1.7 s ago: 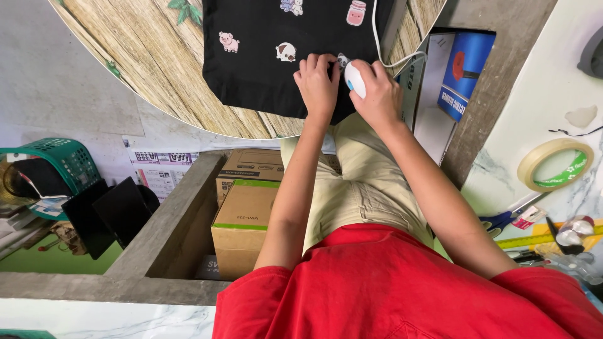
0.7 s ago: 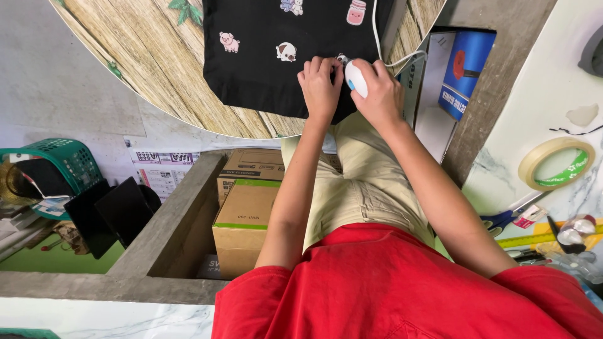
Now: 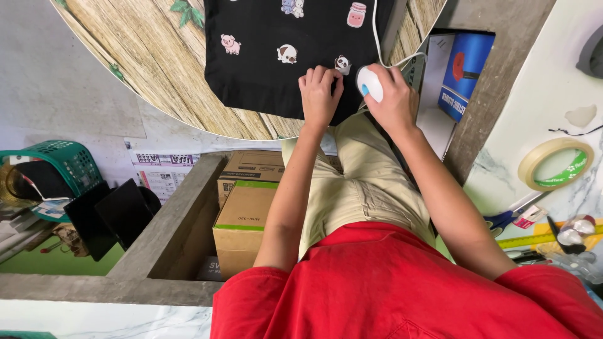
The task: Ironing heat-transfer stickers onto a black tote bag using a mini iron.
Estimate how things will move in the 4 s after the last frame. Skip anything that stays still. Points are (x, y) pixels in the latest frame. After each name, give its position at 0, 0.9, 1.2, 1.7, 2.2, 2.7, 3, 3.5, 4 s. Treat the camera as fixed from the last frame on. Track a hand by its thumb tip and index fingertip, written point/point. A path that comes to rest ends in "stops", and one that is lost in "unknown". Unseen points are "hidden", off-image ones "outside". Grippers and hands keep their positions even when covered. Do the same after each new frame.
white and blue mini iron: (369, 84) (371, 71) (361, 58) (356, 57) (363, 72) (375, 75) (372, 65) (369, 47) (360, 49)
clear sticker transfer film: (338, 73) (339, 89) (333, 82) (330, 75) (338, 71) (356, 52) (412, 83) (404, 76) (404, 65)
left hand: (340, 79)/(338, 76) (331, 98)/(329, 91) (327, 90)/(324, 86) (325, 82)/(321, 81) (329, 76)/(326, 76) (341, 51)/(342, 53) (394, 76)/(400, 68) (396, 79)/(403, 65) (396, 60)/(402, 50)
right hand: (370, 91)/(371, 67) (372, 77)/(373, 53) (355, 57)/(365, 36) (351, 57)/(363, 39) (355, 69)/(369, 55) (373, 66)/(391, 60) (372, 56)/(379, 61) (359, 56)/(371, 58) (359, 52)/(379, 46)

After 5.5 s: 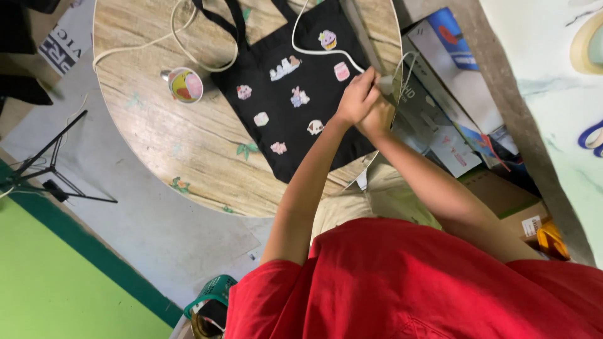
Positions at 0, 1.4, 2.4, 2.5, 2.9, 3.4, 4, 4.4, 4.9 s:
left hand: (378, 89)/(375, 82) (485, 55)/(488, 44) outside outside outside outside outside outside outside
right hand: (353, 98)/(363, 88) outside outside outside outside outside outside outside outside

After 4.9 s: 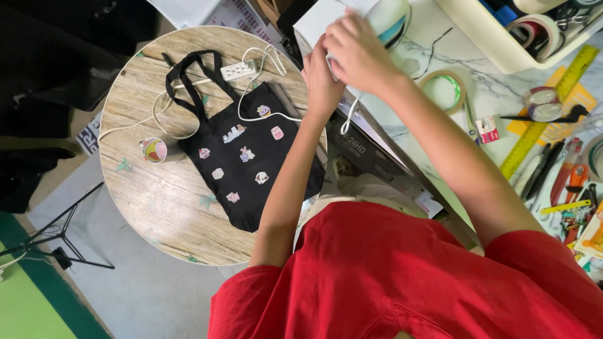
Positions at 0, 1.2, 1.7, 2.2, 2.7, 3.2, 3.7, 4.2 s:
white iron plug with cord: (250, 66) (251, 66) (243, 68) (231, 58) (295, 91) (297, 112) (312, 134) (312, 134)
left hand: (349, 70)/(324, 34) (257, 84)/(239, 62) (250, 73)/(235, 58) (254, 76)/(235, 63) (248, 86)/(240, 73) (261, 155)/(257, 148) (305, 206)/(306, 199) (352, 231)/(355, 226)
right hand: (327, 56)/(329, 46) (252, 75)/(247, 60) (247, 70)/(242, 64) (233, 61)/(231, 55) (291, 98)/(295, 89) (300, 129)/(296, 108) (314, 202)/(308, 189) (355, 232)/(351, 218)

